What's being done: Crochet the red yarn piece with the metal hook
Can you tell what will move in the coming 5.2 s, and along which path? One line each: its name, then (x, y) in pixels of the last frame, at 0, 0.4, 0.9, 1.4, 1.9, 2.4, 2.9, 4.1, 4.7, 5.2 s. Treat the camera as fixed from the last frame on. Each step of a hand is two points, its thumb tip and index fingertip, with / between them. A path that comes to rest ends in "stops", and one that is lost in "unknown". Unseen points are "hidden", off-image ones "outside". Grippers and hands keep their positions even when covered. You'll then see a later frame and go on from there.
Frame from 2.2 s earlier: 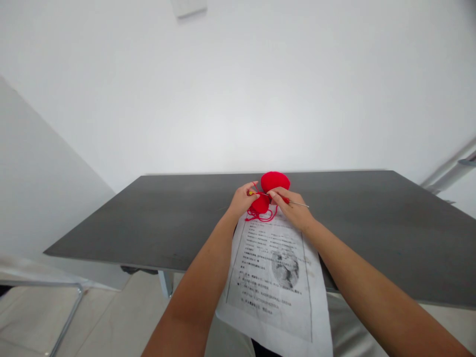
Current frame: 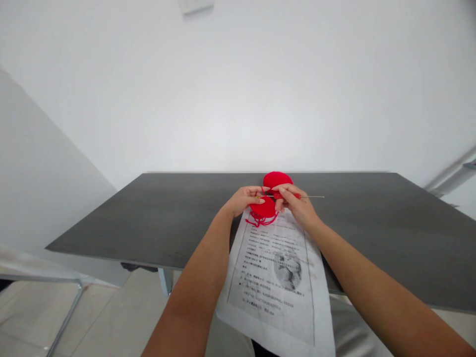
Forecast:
small red crochet piece: (263, 207) (266, 206) (266, 200) (266, 197) (260, 200) (265, 196) (265, 194) (263, 202) (259, 205) (259, 206)
metal crochet hook with red grip: (295, 195) (293, 198) (290, 200) (288, 199) (290, 204) (288, 202) (288, 202) (290, 202) (292, 199) (295, 195)
left hand: (267, 202)/(271, 190) (267, 201)/(270, 187) (267, 196)/(268, 184) (264, 184)/(268, 184) (256, 180)/(268, 186) (262, 181)/(268, 183) (258, 178)/(267, 182) (269, 196)/(271, 183) (266, 196)/(268, 185) (267, 197)/(269, 187)
right hand: (280, 188)/(273, 191) (277, 191)/(273, 196) (276, 193)/(271, 193) (277, 193)/(271, 191) (274, 197)/(268, 195) (276, 194)/(270, 191) (276, 195)/(270, 190) (275, 195)/(269, 195) (276, 193)/(270, 194) (278, 189)/(273, 191)

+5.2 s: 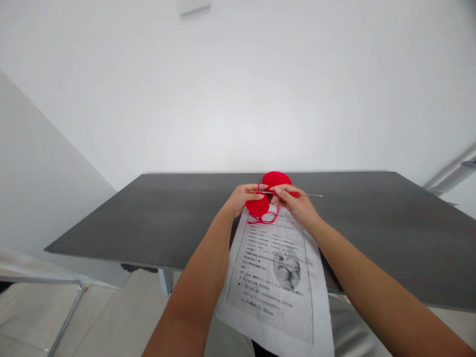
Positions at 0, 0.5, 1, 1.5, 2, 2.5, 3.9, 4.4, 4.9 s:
small red crochet piece: (257, 206) (256, 206) (255, 206) (249, 212) (247, 214) (247, 215) (249, 213) (254, 210) (260, 209)
left hand: (265, 197)/(267, 187) (265, 198)/(267, 187) (263, 199)/(267, 189) (258, 206)/(264, 199) (257, 209)/(263, 204) (256, 211)/(262, 206) (259, 208)/(260, 204) (263, 203)/(267, 194) (268, 204)/(271, 195)
right hand: (276, 189)/(271, 191) (277, 190)/(274, 191) (278, 189)/(275, 191) (278, 190)/(273, 193) (279, 194)/(272, 196) (279, 198)/(273, 199) (276, 193)/(271, 196) (274, 196)/(273, 195) (270, 198)/(267, 196)

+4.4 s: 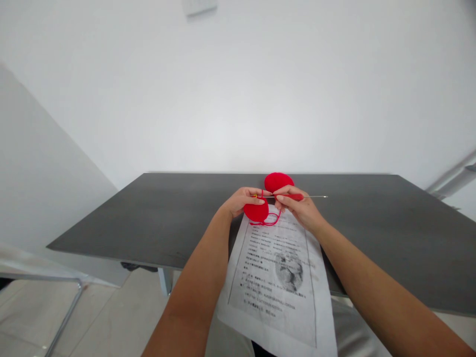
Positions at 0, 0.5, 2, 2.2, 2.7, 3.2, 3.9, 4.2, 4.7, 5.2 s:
small red crochet piece: (257, 210) (263, 209) (261, 210) (261, 209) (261, 209) (264, 205) (266, 203) (266, 202) (262, 204) (260, 204)
metal crochet hook with red grip: (295, 196) (294, 203) (300, 200) (297, 202) (292, 205) (289, 204) (291, 203) (290, 204) (288, 203) (295, 197)
right hand: (277, 196)/(276, 196) (274, 199)/(270, 196) (278, 199)/(274, 202) (278, 200)/(273, 203) (275, 202)/(269, 203) (273, 201)/(269, 199) (276, 198)/(270, 194) (275, 198)/(271, 196) (273, 200)/(269, 198) (277, 194)/(274, 195)

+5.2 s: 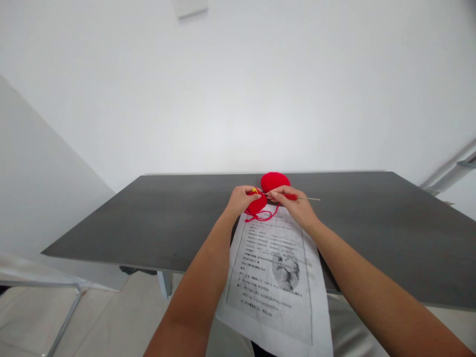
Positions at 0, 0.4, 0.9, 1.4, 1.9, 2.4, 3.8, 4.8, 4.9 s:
metal crochet hook with red grip: (291, 196) (291, 197) (294, 194) (290, 198) (295, 193) (292, 197) (289, 201) (282, 209) (282, 208)

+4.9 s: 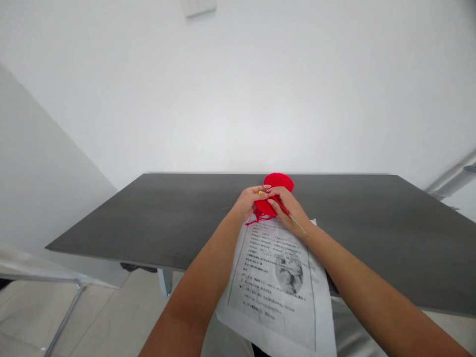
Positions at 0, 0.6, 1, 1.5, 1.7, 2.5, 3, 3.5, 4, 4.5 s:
small red crochet piece: (265, 206) (264, 208) (261, 211) (257, 207) (257, 206) (253, 208) (247, 213) (244, 212) (243, 211) (246, 206)
metal crochet hook with red grip: (286, 209) (293, 205) (295, 201) (297, 197) (297, 196) (296, 194) (296, 197) (295, 198) (295, 199) (292, 200)
left hand: (270, 196)/(271, 188) (271, 201)/(274, 192) (268, 204)/(274, 194) (263, 200)/(269, 189) (263, 200)/(268, 188) (264, 202)/(267, 189) (259, 209)/(266, 199) (256, 208)/(263, 201) (254, 207)/(262, 201) (256, 200)/(263, 187)
right hand: (270, 201)/(268, 198) (274, 197)/(272, 198) (275, 196)/(277, 200) (277, 194)/(279, 196) (277, 194)/(279, 195) (277, 192)/(277, 196) (277, 199)/(276, 201) (277, 200)/(275, 202) (277, 201)/(275, 203) (275, 197)/(271, 196)

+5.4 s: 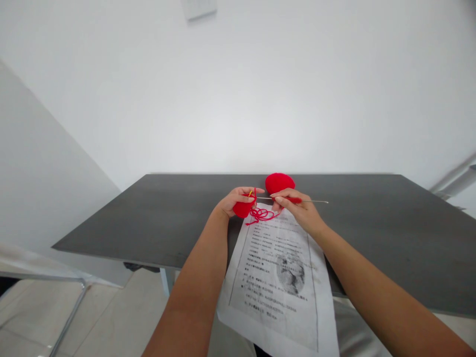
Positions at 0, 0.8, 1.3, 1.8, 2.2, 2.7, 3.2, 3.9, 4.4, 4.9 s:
small red crochet piece: (244, 206) (255, 208) (259, 210) (261, 207) (259, 206) (258, 207) (260, 208) stops
left hand: (255, 201)/(262, 192) (264, 201)/(266, 193) (269, 205)/(272, 193) (269, 205)/(272, 190) (266, 198)/(268, 190) (264, 200)/(268, 193) (264, 201)/(268, 194) stops

